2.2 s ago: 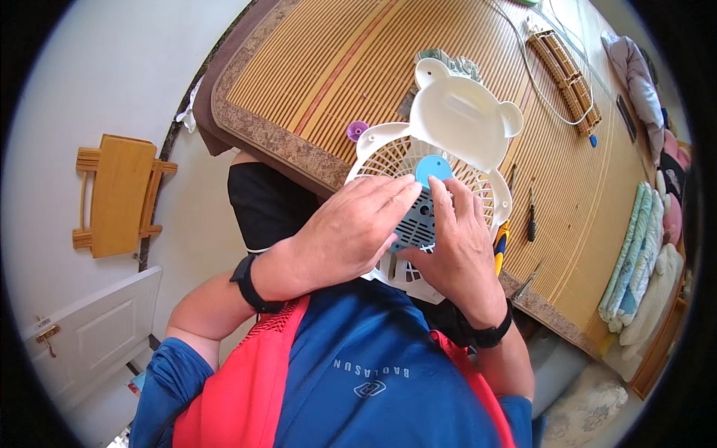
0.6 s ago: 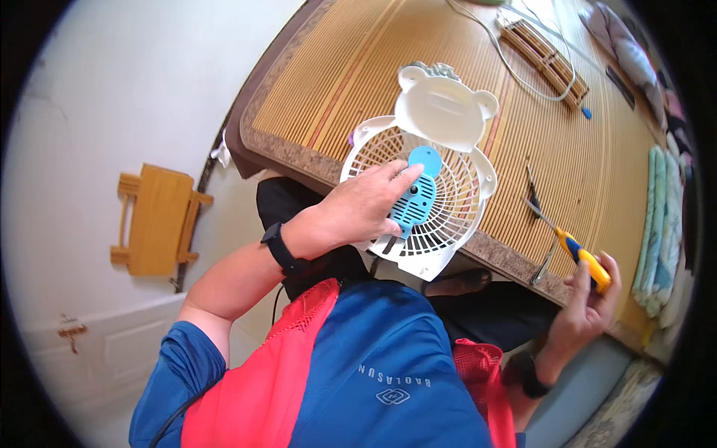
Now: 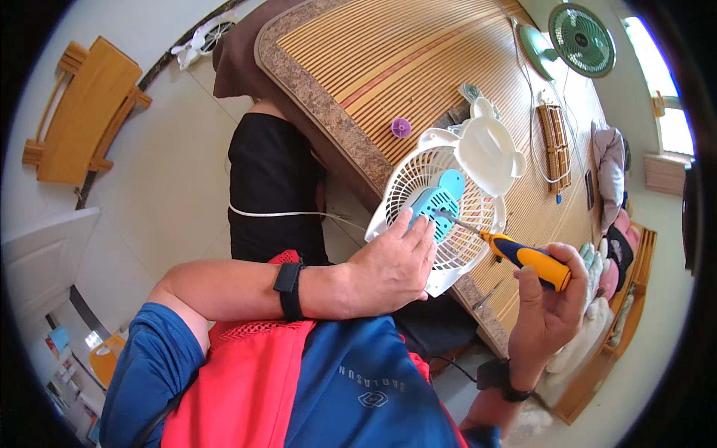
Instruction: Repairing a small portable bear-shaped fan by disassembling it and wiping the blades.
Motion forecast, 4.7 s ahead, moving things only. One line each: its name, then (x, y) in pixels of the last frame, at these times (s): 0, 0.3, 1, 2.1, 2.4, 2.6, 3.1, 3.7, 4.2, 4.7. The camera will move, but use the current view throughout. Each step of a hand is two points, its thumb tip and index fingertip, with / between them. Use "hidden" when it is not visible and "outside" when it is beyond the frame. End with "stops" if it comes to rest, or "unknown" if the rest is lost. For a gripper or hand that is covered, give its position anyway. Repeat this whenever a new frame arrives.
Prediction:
large yellow and blue screwdriver: (506, 248) (503, 240) (484, 223) (487, 224) (486, 217) (488, 221) (480, 222) stops
left hand: (422, 288)/(430, 238) (420, 278)/(432, 240) (418, 273)/(429, 238) stops
right hand: (523, 272)/(551, 250) (523, 264)/(553, 242) (510, 253)/(524, 222) (505, 243)/(524, 225) (502, 238)/(529, 218) (506, 239)/(526, 222) (495, 244)/(521, 223) (492, 246)/(518, 226) (488, 242)/(519, 220) (495, 247)/(514, 222)

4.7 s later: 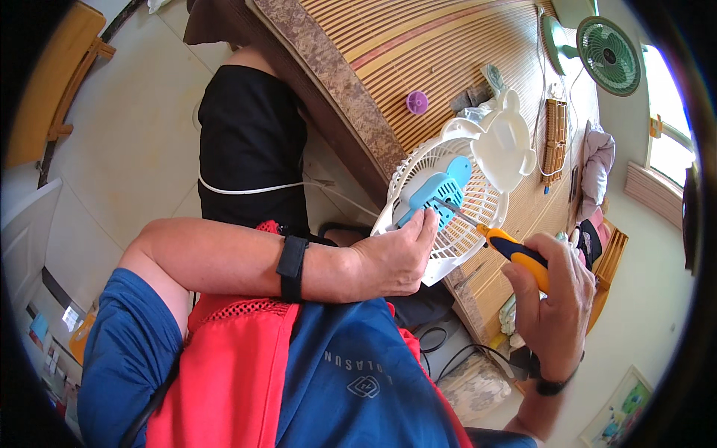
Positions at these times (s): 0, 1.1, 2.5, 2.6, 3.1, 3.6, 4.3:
large yellow and blue screwdriver: (497, 239) (499, 242) (510, 276) (513, 270) (508, 263) (508, 267) (509, 272)
left hand: (410, 264)/(427, 231) (411, 265)/(426, 232) (402, 252)/(423, 233) (405, 254)/(424, 234) (406, 253)/(417, 234) (383, 244)/(392, 233) (390, 255)/(403, 241)
right hand: (507, 267)/(531, 248) (511, 269)/(535, 246) (512, 299)/(532, 287) (514, 299)/(531, 284) (509, 288)/(527, 271) (508, 288)/(528, 279) (508, 294)/(533, 287)

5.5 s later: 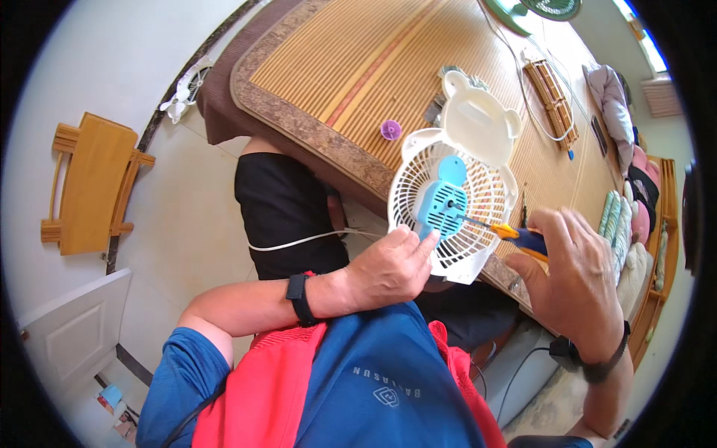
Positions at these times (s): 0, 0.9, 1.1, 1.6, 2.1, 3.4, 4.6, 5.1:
large yellow and blue screwdriver: (505, 232) (503, 232) (507, 234) (499, 236) (502, 233) (501, 236) (513, 235) (537, 235)
left hand: (420, 271)/(416, 256) (416, 269)/(414, 256) (418, 269)/(416, 256) (422, 271)/(420, 254) (426, 274)/(427, 252) (425, 275)/(425, 253) (420, 271)/(419, 256) (428, 223)/(463, 176)
right hand: (513, 255)/(534, 229) (511, 257)/(534, 235) (517, 254)/(535, 239) (526, 252)/(538, 253) (525, 256)/(526, 234) (512, 252)/(524, 244) (535, 271)/(542, 251) (537, 247)/(545, 234)

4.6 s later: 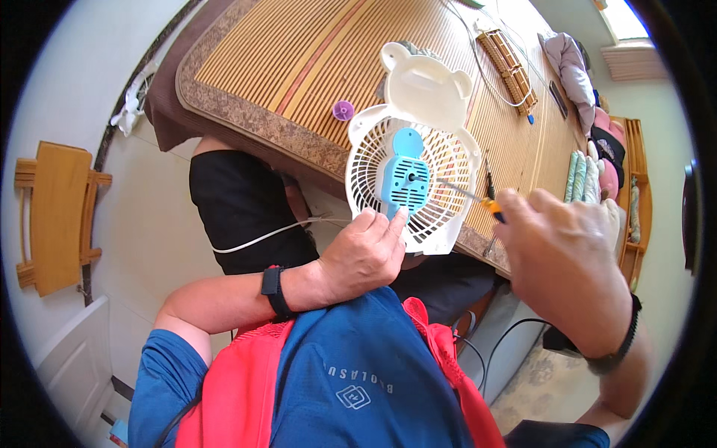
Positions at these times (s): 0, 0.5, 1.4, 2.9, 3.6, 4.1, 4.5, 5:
white bear-shaped fan housing with blue motor: (409, 168) (427, 175) (430, 171) stops
large yellow and blue screwdriver: (491, 206) (516, 206) (482, 193) (527, 242) (523, 219) (488, 119) stops
small black screwdriver: (490, 183) (490, 183) (490, 183) (490, 183) (490, 183) (490, 183) (490, 181) (502, 195)
tiny metal screw: hidden hidden hidden (439, 169) (429, 193) (439, 240) (448, 299) hidden
left hand: (396, 251)/(393, 237) (399, 201)/(432, 150) (396, 191)/(431, 157) (424, 170)/(435, 145) (415, 195)/(428, 175) (517, 408)/(532, 442) (433, 290)/(485, 222) (295, 141)/(305, 134)
right hand: (518, 240)/(522, 220) (512, 215)/(519, 202) (481, 204)/(482, 194) (524, 263)/(528, 241) (519, 240)/(518, 227) (504, 165)/(513, 156) (486, 191)/(496, 187) (499, 200)/(496, 198)

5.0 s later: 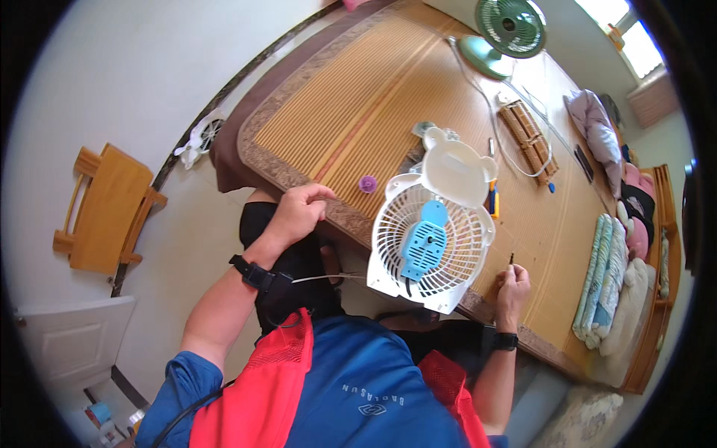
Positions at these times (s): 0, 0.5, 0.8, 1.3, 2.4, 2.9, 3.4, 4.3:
small black screwdriver: (511, 261) (524, 273) (519, 279) (512, 278) (489, 287) (486, 290) (479, 281) (472, 266)
left hand: (323, 206)/(332, 200) (299, 176)/(304, 174) (308, 164)/(310, 159) (316, 148)/(318, 147) (423, 258)/(440, 237) (422, 261)/(438, 242) (425, 259)/(446, 235) (429, 248)/(443, 229)
right hand: (509, 266)/(508, 265) (521, 280)/(517, 272) (519, 283)/(516, 280) (519, 277)/(513, 276) (485, 283)/(490, 264) (483, 288)/(488, 269) (478, 277)/(475, 262) (479, 268)/(472, 256)

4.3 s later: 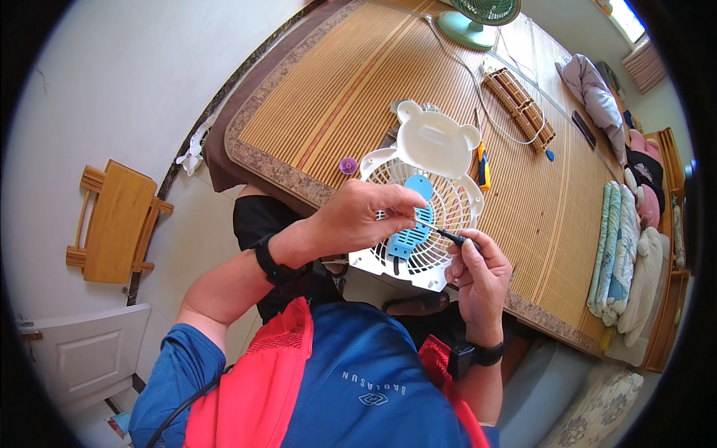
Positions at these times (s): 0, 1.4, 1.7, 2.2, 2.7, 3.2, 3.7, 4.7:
white bear-shaped fan housing with blue motor: (416, 207) (405, 204) (404, 205) (400, 201) (396, 200) (391, 198) (393, 201) (397, 204)
small black screwdriver: (450, 236) (448, 163) (447, 153) (440, 162) (441, 161) (440, 162) (437, 161) (447, 168)
left hand: (411, 223)/(423, 202) (418, 174)/(420, 162) (422, 168)/(424, 159) (421, 173)/(419, 162) (414, 170)/(418, 159) (404, 173)/(413, 158) (407, 172)/(414, 163) (402, 172)/(403, 166)
right hand: (469, 242)/(462, 229) (446, 170)/(447, 158) (449, 165)/(450, 156) (439, 175)/(442, 166) (442, 174)/(444, 166) (443, 173)/(442, 167) (440, 172)/(440, 164) (448, 176)/(448, 166)

